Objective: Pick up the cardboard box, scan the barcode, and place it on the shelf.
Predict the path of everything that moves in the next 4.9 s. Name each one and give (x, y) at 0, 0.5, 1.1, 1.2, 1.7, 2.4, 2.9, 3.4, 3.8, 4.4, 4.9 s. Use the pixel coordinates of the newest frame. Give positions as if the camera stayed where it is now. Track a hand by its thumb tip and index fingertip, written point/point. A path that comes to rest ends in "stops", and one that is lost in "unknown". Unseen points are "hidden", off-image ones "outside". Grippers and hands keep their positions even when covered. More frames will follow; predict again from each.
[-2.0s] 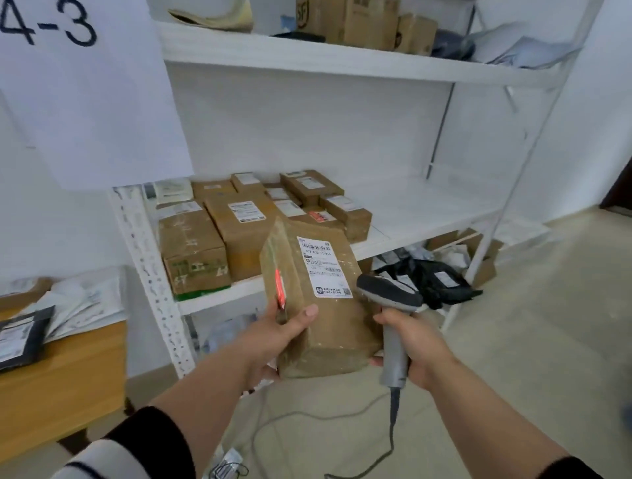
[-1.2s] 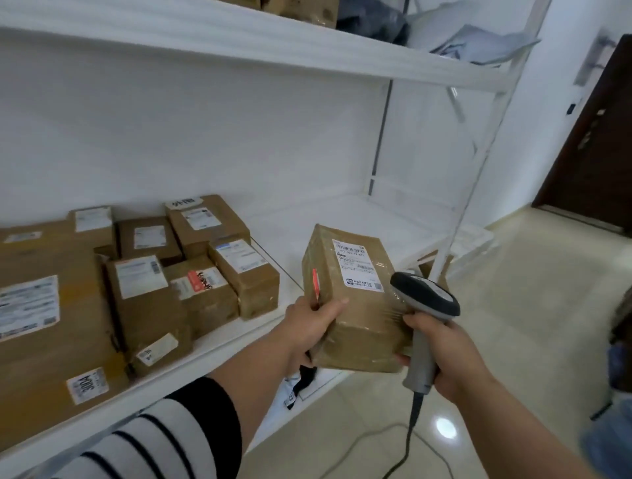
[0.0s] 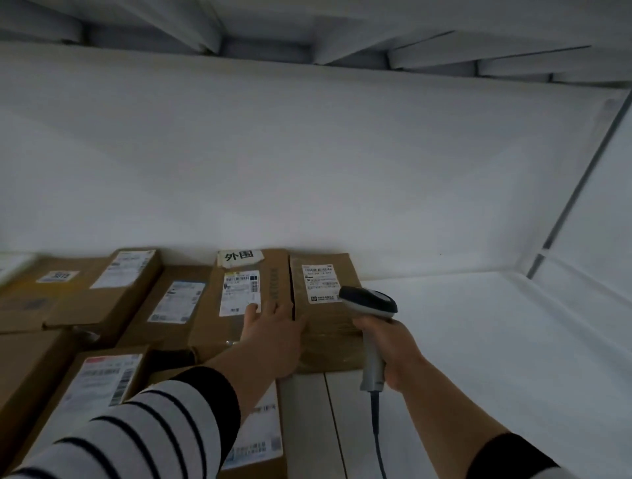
gray corded barcode scanner: (370, 320) (367, 322) outside outside hidden hidden outside outside outside outside hidden
left hand: (299, 344)/(305, 314) (301, 353)/(292, 309) outside outside unknown
right hand: (352, 325)/(356, 320) (347, 329)/(350, 323) outside outside unknown

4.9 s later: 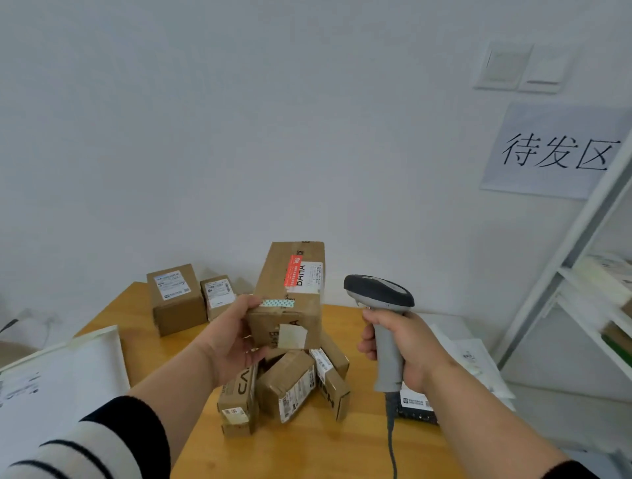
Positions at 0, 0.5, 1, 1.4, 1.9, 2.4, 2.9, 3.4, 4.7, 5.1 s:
gray corded barcode scanner: (383, 316) (471, 332) (497, 343) (500, 347) (527, 357) (559, 377) (599, 387) outside hidden hidden
small cardboard box with red sticker: (289, 293) (337, 319) (355, 313) (357, 312) (371, 318) (380, 308) (399, 301) (424, 319) hidden hidden
left hand: (263, 301)/(273, 311) (307, 319)/(332, 336) (325, 313)/(346, 328) (319, 310)/(342, 325) (331, 315)/(354, 332) (355, 331)/(374, 334) (376, 337)/(389, 334) (390, 356)/(406, 352) outside outside
right hand: (360, 314)/(360, 322) (446, 340)/(453, 348) (479, 357)/(485, 366) (483, 362)/(493, 372) (506, 372)/(523, 388) (532, 378)/(524, 396) (570, 381)/(563, 408) (625, 422)/(617, 456) unknown

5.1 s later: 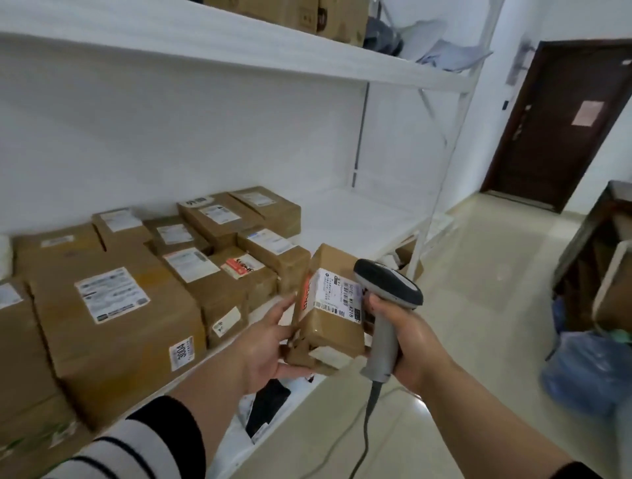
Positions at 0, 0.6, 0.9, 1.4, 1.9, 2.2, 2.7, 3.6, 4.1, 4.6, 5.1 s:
gray corded barcode scanner: (387, 303) (377, 235) (352, 227) (328, 223) (337, 225) (327, 238) (83, 455) hidden hidden hidden hidden
small cardboard box with red sticker: (330, 308) (351, 247) (330, 243) (309, 241) (300, 238) stops
left hand: (297, 329)/(302, 297) (354, 239)/(350, 248) (340, 242)/(324, 246) (318, 252)/(300, 240) (314, 246)/(294, 230) (293, 264)/(278, 245) outside unknown
right hand: (367, 301)/(358, 292) (364, 231)/(357, 234) (344, 225)/(334, 233) (321, 221)/(311, 225) (328, 224)/(325, 225) (314, 242)/(319, 246) outside unknown

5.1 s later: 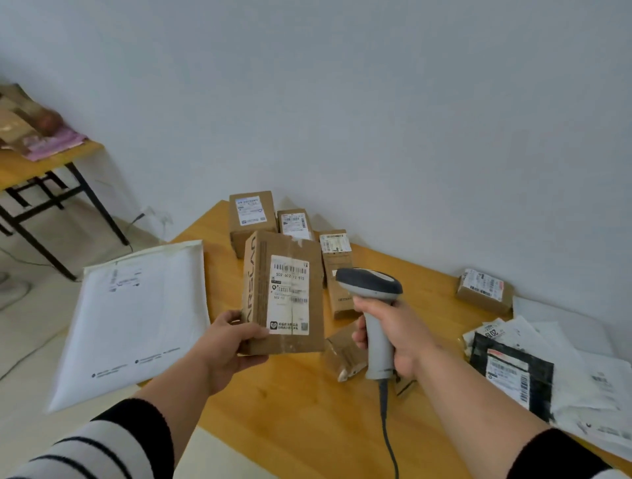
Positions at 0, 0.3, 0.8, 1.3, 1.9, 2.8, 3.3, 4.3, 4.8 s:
gray corded barcode scanner: (371, 304) (379, 322) (438, 407) outside outside hidden hidden hidden hidden
Carslan cardboard box: (283, 292) (288, 280) (318, 297) (392, 340) (506, 443) outside hidden hidden hidden
left hand: (268, 335)/(255, 315) (266, 340)/(255, 310) (294, 375)/(278, 326) (374, 433)/(344, 371) outside/(431, 465) outside unknown
right hand: (349, 301)/(352, 310) (349, 317)/(349, 333) (390, 393)/(387, 417) outside outside unknown

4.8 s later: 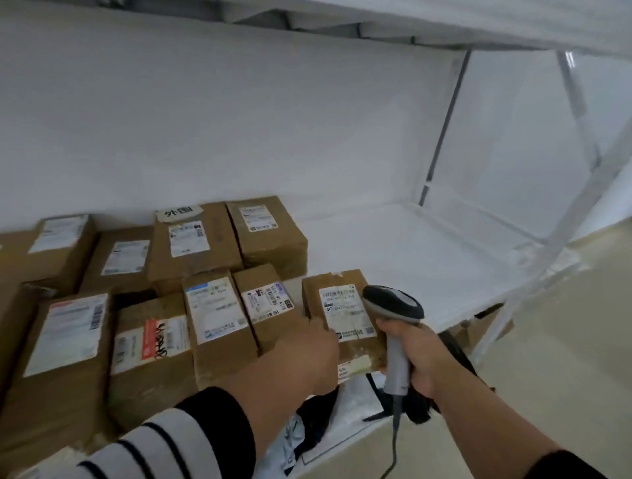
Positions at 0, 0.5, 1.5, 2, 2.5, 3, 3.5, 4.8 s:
gray corded barcode scanner: (395, 324) (362, 293) outside hidden hidden hidden hidden outside
Carslan cardboard box: (343, 321) (319, 296) (320, 316) stops
left hand: (335, 367)/(329, 343) (313, 333)/(308, 312) outside unknown
right hand: (375, 324)/(372, 323) (347, 295)/(343, 289) outside unknown

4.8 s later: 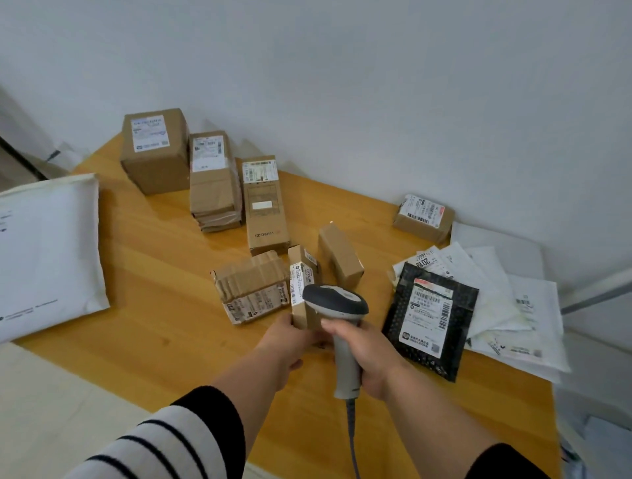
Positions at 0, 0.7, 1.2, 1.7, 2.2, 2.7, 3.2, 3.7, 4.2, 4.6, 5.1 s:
gray corded barcode scanner: (340, 322) (375, 376) outside outside outside hidden hidden hidden hidden hidden hidden
thin flat cardboard box: (302, 288) (295, 317) (278, 356) (296, 384) (355, 416) outside outside hidden hidden hidden hidden
left hand: (327, 328)/(313, 319) (252, 332)/(255, 303) (197, 399)/(211, 367) (214, 456)/(231, 421) outside outside unknown
right hand: (318, 321)/(318, 320) (344, 394)/(354, 402) outside outside outside unknown

